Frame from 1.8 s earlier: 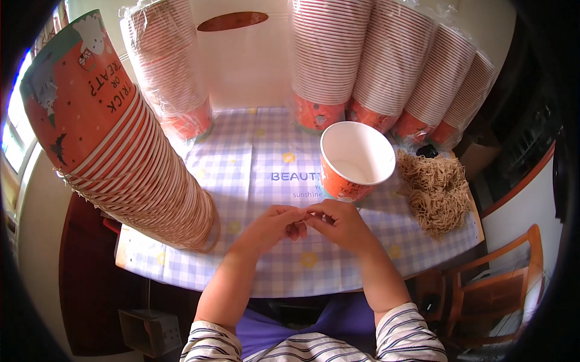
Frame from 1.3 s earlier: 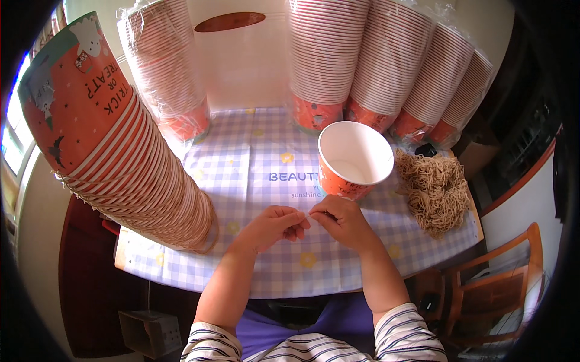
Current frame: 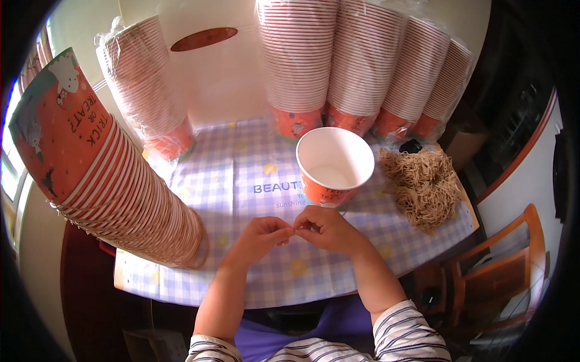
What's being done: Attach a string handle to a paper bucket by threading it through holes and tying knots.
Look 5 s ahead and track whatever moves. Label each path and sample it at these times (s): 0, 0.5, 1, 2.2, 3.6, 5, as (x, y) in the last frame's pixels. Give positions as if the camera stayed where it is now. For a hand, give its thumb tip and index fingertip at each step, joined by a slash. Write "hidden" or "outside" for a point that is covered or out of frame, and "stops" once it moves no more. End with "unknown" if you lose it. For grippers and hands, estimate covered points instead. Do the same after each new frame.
orange paper bucket with white interior: (333, 167) (333, 167) (333, 167) (313, 194) (320, 192) (319, 191)
tan twine string: (295, 230) (293, 229) (291, 226) (304, 222) (297, 218) (292, 213)
left hand: (291, 231)/(292, 233) (289, 231)/(291, 233) (289, 230)/(290, 226) (285, 222)/(280, 214) (291, 227)/(283, 219) (288, 223)/(285, 220)
right hand: (298, 233)/(297, 227) (298, 233)/(297, 227) (298, 230)/(297, 224) (327, 223)/(327, 216) (307, 214)/(304, 212) (302, 214)/(292, 207)

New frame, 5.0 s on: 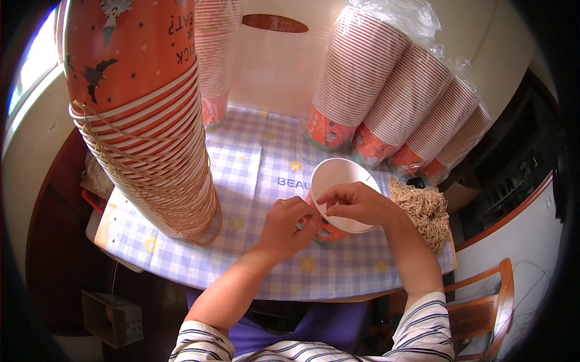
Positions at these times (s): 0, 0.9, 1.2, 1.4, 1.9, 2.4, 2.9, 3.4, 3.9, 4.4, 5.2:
orange paper bucket with white interior: (343, 198) (341, 182) (340, 180) (346, 179) (339, 182) stops
tan twine string: (321, 210) (326, 208) (322, 205) (320, 201) (326, 190) (324, 195) (324, 197) (337, 199) (332, 198) stops
left hand: (315, 219)/(313, 215) (308, 215)/(312, 217) (305, 208)/(310, 203) (311, 207)/(312, 195) (321, 195)/(318, 176) (320, 200)/(319, 181) (319, 199)/(320, 185) (313, 193)/(315, 192) (319, 203)/(321, 202) (329, 212)/(332, 209) (315, 208)/(320, 211)
right hand: (330, 214)/(321, 205) (342, 214)/(342, 205) (337, 209)/(341, 193) (325, 207)/(323, 196) (337, 191)/(335, 184) (333, 190)/(332, 188) (334, 196)/(331, 194) (352, 195)/(354, 187) (341, 213)/(340, 207) (328, 204)/(325, 198) (333, 213)/(332, 205)

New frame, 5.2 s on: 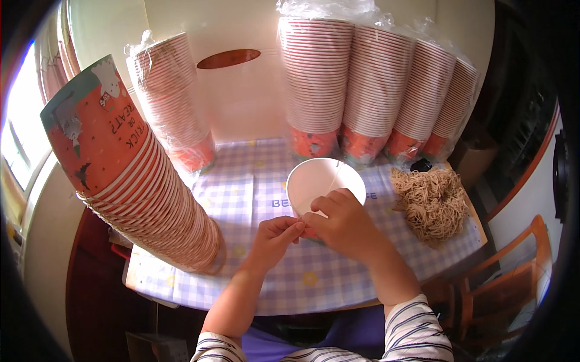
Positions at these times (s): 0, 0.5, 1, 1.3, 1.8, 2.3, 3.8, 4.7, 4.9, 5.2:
orange paper bucket with white interior: (324, 195) (324, 197) (324, 194) (324, 193) (311, 190) (298, 192) stops
tan twine string: (310, 214) (317, 210) (322, 201) (323, 199) (312, 195) (302, 198) stops
left hand: (300, 225)/(307, 226) (301, 226)/(308, 225) (300, 232)/(298, 229) (297, 229)/(295, 228) (304, 233)/(300, 228) (304, 235)/(300, 231) (305, 241)/(304, 234) (302, 238)/(302, 230) (309, 238)/(307, 228) (303, 235)/(303, 228)
right hand: (314, 227)/(310, 219) (321, 235)/(324, 233) (316, 233)/(316, 229) (315, 231)/(315, 226) (313, 231)/(308, 225) stops

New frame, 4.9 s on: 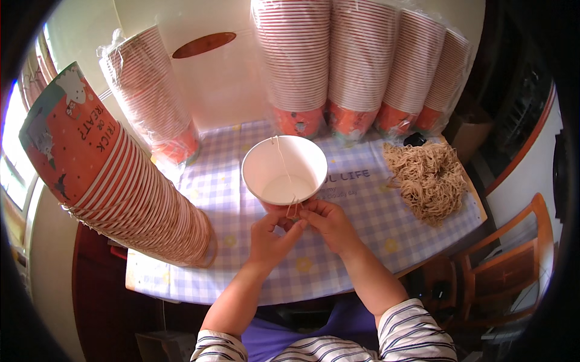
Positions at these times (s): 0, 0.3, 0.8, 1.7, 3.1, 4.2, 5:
left hand: (299, 223)/(297, 212) (293, 219)/(292, 212) (291, 220)/(287, 215) (292, 221)/(291, 213) (287, 219)/(287, 215) (291, 224)/(290, 221) (289, 228)/(288, 227)
right hand: (302, 211)/(297, 211) (302, 210)/(296, 211) (305, 207)/(299, 207) (300, 213)/(295, 215) (301, 210)/(298, 210) (305, 206)/(298, 208) (294, 220)/(292, 217)

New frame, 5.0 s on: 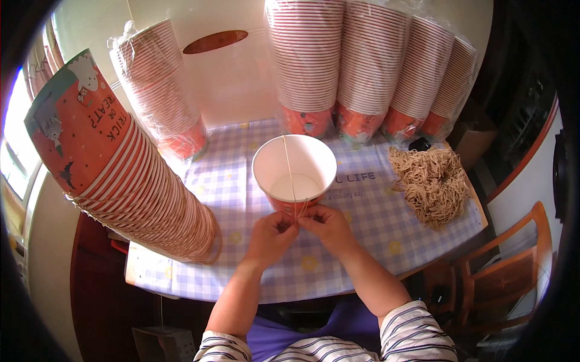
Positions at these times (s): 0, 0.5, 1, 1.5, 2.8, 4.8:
left hand: (296, 227)/(295, 225) (295, 231)/(292, 229) (291, 224)/(288, 214) (301, 223)/(302, 217) (302, 228)/(301, 228) (308, 233)/(306, 232)
right hand: (301, 219)/(299, 216) (308, 207)/(305, 207) (308, 208)/(307, 207) (309, 210)/(305, 209) (309, 207)/(305, 210) (306, 203)/(306, 206)

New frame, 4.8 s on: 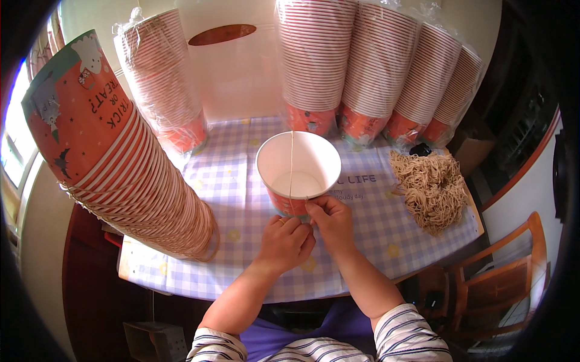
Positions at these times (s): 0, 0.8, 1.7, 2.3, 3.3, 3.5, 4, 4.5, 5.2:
orange paper bucket with white interior: (297, 173) (297, 172) (291, 167) (298, 152) (301, 165) (299, 161) (297, 162) (296, 163) (293, 166)
tan twine string: (291, 176) (290, 170) (276, 165) (274, 188) (301, 191) (305, 191) (306, 196) (307, 198) (316, 192)
left hand: (308, 234)/(307, 232) (272, 216)/(269, 204) (262, 180)/(259, 170) (321, 224)/(329, 210) (299, 194)/(300, 186) (299, 196)/(303, 187) (293, 198)/(298, 189) (295, 201)/(302, 191) (301, 201)/(310, 188)
right hand: (308, 203)/(308, 206) (344, 184)/(337, 187) (335, 173)/(329, 176) (336, 174)/(328, 173) (306, 201)/(318, 191) (305, 200)/(316, 193) (308, 201)/(312, 201) stops

